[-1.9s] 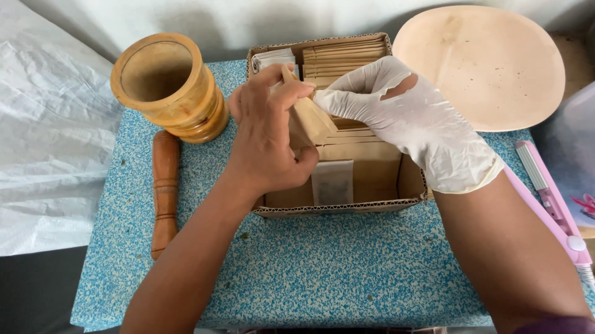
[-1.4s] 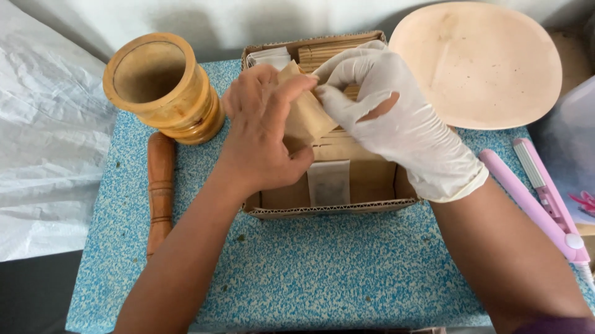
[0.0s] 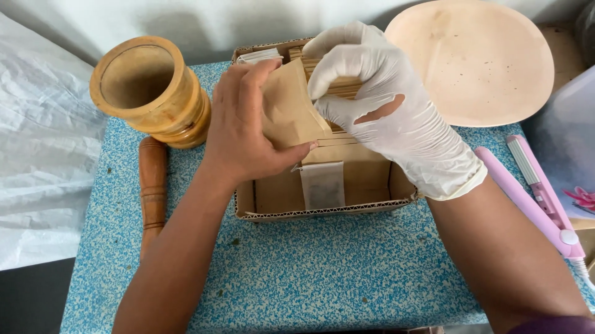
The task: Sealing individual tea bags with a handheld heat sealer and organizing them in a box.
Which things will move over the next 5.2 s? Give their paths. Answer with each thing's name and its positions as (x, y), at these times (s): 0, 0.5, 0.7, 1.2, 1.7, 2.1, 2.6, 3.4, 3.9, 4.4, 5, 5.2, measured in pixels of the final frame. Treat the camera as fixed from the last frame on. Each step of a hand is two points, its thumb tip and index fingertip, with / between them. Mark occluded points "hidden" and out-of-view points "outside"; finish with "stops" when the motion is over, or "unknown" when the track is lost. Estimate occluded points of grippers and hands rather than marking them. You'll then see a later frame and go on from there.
brown paper pouch: (290, 105) (291, 104) (291, 103) (293, 105) (288, 98) (288, 99) (283, 91) (285, 91) (288, 93) (282, 98) (277, 105) (281, 109)
left hand: (311, 145)/(276, 65) (319, 139)/(278, 66) (316, 141)/(277, 67) (315, 142)/(282, 70) (317, 136)/(271, 63) (323, 145)/(274, 67) (311, 128)/(262, 55) (318, 140)/(272, 56) (316, 142)/(276, 59) (314, 139)/(278, 62) (315, 138)/(278, 60) (304, 139)/(280, 63)
right hand: (326, 95)/(315, 101) (311, 111)/(302, 93) (325, 94)/(321, 109) (313, 98)/(290, 88) (298, 106)/(295, 119) (299, 101)/(289, 103) (292, 107)/(286, 110) (299, 95)/(319, 131) (303, 97)/(302, 120) (294, 105)/(317, 140) (293, 114)/(268, 96) (313, 89)/(293, 81)

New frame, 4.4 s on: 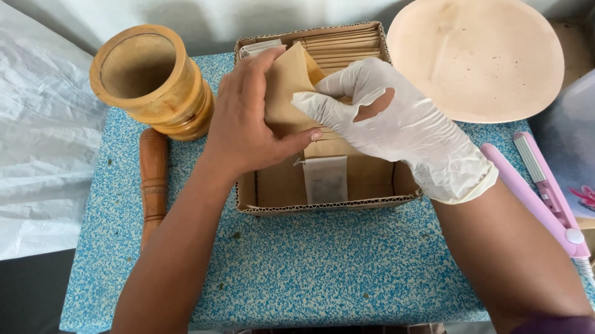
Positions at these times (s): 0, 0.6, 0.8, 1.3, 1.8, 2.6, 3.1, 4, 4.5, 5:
brown paper pouch: (286, 90) (282, 97) (285, 101) (290, 105) (288, 111) (286, 109) (292, 110) (295, 112) (292, 119) (291, 116)
left hand: (318, 133)/(282, 53) (319, 133)/(282, 51) (308, 133)/(284, 53) (312, 138)/(287, 55) (316, 138)/(288, 51) (318, 142)/(290, 68) (320, 145)/(290, 54) (320, 149)/(294, 52) (318, 149)/(292, 67) (316, 153)/(288, 70)
right hand: (298, 97)/(322, 134) (298, 107)/(272, 88) (319, 81)/(298, 73) (330, 94)/(306, 91) (324, 102)/(304, 99) (328, 100)/(301, 93) (329, 102)/(334, 108) (355, 111)/(327, 126) (322, 100)/(295, 108) (331, 184)/(330, 91)

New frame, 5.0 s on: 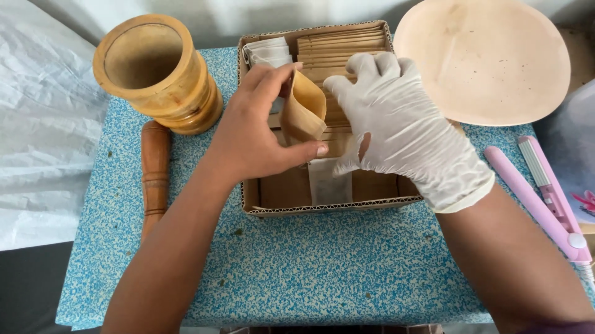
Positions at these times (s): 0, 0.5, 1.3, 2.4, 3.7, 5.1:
white tea bag: (330, 182) (337, 142) (341, 56) (340, 64) (327, 72) (318, 93)
left hand: (326, 150)/(300, 65) (325, 150)/(301, 66) (329, 145)/(298, 70) (333, 145)/(296, 86) (332, 152)/(298, 73) (331, 148)/(293, 68)
right hand: (337, 182)/(340, 88) (337, 124)/(352, 102) (365, 45)/(350, 42) (344, 38)/(337, 74) (315, 73)/(321, 59) (330, 72)/(318, 61)

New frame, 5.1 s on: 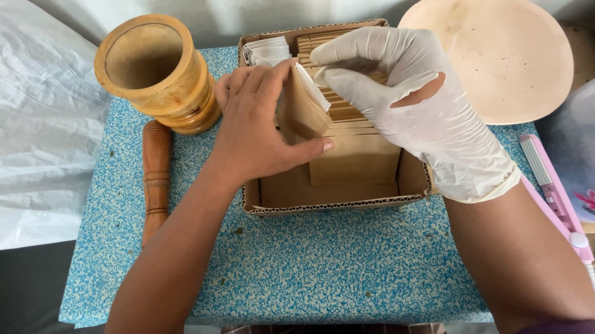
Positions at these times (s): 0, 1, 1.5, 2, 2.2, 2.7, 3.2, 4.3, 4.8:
brown paper pouch: (301, 111) (297, 112) (303, 110) (302, 111) (303, 108) (302, 110) (299, 108) (294, 102) (307, 118)
left hand: (330, 146)/(291, 66) (330, 145)/(295, 70) (329, 145)/(296, 68) (327, 145)/(293, 66) (328, 145)/(294, 66) (328, 143)/(293, 66) (325, 138)/(293, 66) (326, 135)/(287, 59) (304, 131)/(289, 57)
right hand: (328, 70)/(315, 59) (314, 100)/(284, 53) (325, 75)/(315, 25) (333, 59)/(319, 23) (326, 69)/(307, 44) (327, 69)/(304, 48) (325, 78)/(308, 30) (327, 103)/(313, 54) (333, 91)/(320, 39)

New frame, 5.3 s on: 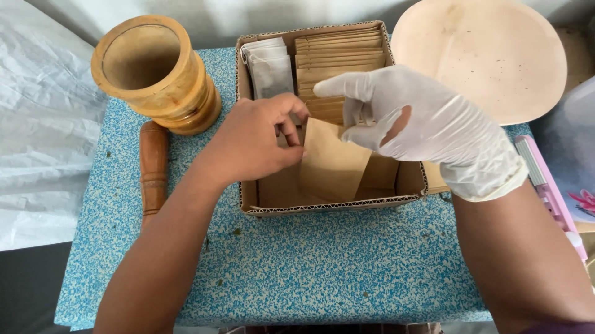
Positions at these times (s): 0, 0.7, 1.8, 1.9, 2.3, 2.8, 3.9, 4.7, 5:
brown paper pouch: (333, 160) (310, 148) (306, 142) (308, 142) (320, 141) stops
pink handheld heat sealer: (548, 195) (548, 195) (548, 195) (548, 195) (548, 195) (548, 195) (562, 220) (572, 162) (521, 121)
left hand: (302, 153)/(309, 125) (288, 136)/(286, 110) (304, 160)/(289, 105) (302, 158)/(287, 102) (330, 170)/(315, 69) (514, 187)/(515, 81) (540, 219)/(545, 204) (545, 162)/(556, 151) (489, 124)/(504, 108)
right hand: (355, 127)/(320, 91) (323, 116)/(299, 82) (318, 119)/(312, 85) (323, 115)/(316, 81) (335, 116)/(330, 76) (529, 141)/(536, 92) (563, 235)/(557, 209) (554, 188)/(586, 141) (550, 126)/(530, 56)

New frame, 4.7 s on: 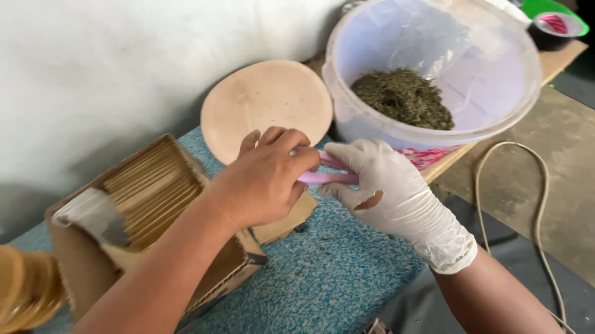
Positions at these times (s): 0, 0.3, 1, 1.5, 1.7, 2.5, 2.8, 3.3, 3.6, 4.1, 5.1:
brown paper pouch: (123, 256) (123, 256) (128, 278) (86, 284) (100, 272) (107, 273) (111, 275) (110, 269) (108, 270) (109, 261) (77, 278)
pink handheld heat sealer: (327, 169) (244, 182) (131, 224) (107, 227) (115, 223) (124, 220) (123, 219) (121, 219) (123, 219) (117, 216) (110, 220)
left hand: (303, 184)/(309, 170) (232, 191)/(238, 173) (117, 276)/(105, 265) (60, 273)/(55, 279) (74, 263)/(67, 269) (91, 254)/(102, 242) (97, 255)/(102, 263) (98, 249)/(101, 261) (98, 249)/(96, 265) (95, 247)/(91, 237) (95, 254)/(24, 223)
right hand: (329, 193)/(324, 151) (236, 190)/(183, 161) (111, 255)/(121, 224) (94, 256)/(93, 246) (100, 242)/(107, 242) (107, 235)/(121, 239) (107, 235)/(120, 239) (106, 236)/(117, 238) (108, 235)/(119, 237) (101, 236)/(102, 229) (94, 238)/(92, 239)

